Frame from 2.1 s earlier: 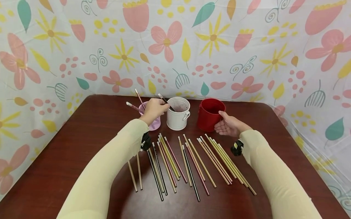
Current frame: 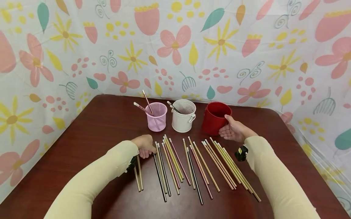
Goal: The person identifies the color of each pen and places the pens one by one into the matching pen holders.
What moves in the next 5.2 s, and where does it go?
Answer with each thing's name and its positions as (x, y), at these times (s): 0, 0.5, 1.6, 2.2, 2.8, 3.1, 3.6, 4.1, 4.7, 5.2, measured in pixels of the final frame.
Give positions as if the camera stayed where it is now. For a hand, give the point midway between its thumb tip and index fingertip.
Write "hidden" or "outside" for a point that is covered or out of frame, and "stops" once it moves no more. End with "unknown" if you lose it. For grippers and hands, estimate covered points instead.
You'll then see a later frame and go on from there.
black pencil: (159, 175) (149, 167) (149, 136) (157, 107) (176, 98) (182, 103) (182, 109) (176, 109) (177, 110) (175, 108)
left hand: (157, 153) (160, 145) (155, 122) (157, 97) (180, 88) (189, 97) (187, 107) (181, 108) (182, 110) (159, 132)

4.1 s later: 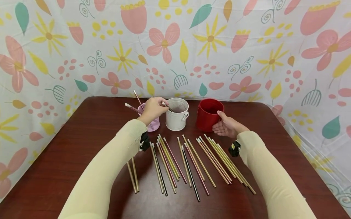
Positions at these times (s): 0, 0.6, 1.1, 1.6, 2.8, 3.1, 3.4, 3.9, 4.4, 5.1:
gold pencil: (130, 170) (130, 170) (130, 170) (130, 168) (123, 159) (136, 148) (153, 126) (181, 95) (200, 98) (206, 104)
left hand: (174, 107) (174, 109) (152, 132) (133, 146) (141, 141) (150, 132) (159, 117) (182, 87) (201, 90) (210, 99)

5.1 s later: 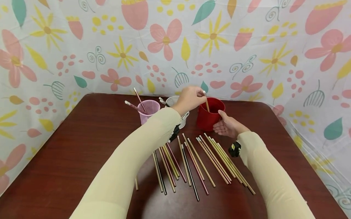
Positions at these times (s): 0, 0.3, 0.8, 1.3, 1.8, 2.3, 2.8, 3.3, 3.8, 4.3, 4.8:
gold pencil: (207, 103) (209, 106) (207, 109) stops
gold pencil: (137, 183) (137, 183) (137, 183) (137, 183) (137, 183) (137, 183) (138, 164) (145, 154) (178, 134) (198, 93) hidden
left hand: (212, 98) (214, 102) (213, 108) (212, 112) (179, 131) (138, 150) (142, 155) (154, 151) (182, 135) (202, 93) unknown

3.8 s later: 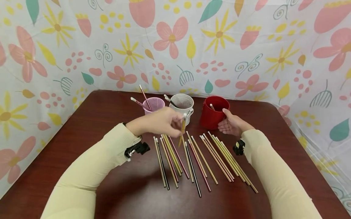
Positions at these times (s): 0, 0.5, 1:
gold pencil: (183, 130) (202, 90) hidden
left hand: (186, 132) (208, 90) unknown

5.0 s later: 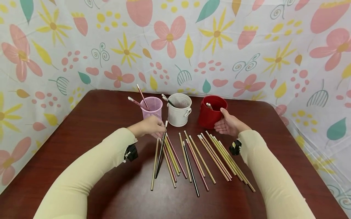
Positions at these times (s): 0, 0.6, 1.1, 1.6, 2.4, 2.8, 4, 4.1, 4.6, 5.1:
black pencil: (161, 150) (171, 107) (175, 90) (178, 103) (169, 99) stops
gold pencil: (155, 165) (155, 165) (155, 165) (155, 165) (155, 165) (156, 164) (179, 127) (180, 115) (197, 95) (203, 98)
left hand: (170, 133) (175, 99) (179, 83) (184, 102) (171, 127) (161, 148) (182, 118) (184, 109) (198, 90) (209, 95)

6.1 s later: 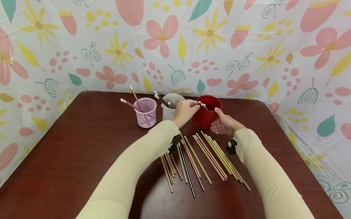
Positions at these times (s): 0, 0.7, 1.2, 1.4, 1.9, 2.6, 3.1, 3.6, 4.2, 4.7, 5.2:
gold pencil: (166, 169) (166, 169) (159, 170) (147, 172) (149, 148) (173, 93) (193, 95) (197, 99) (199, 104) (202, 105) (202, 105)
left hand: (205, 105) (168, 140) (159, 146) (158, 147) (167, 136) (173, 87) (194, 89) (202, 93) (204, 102) (203, 109) (164, 146)

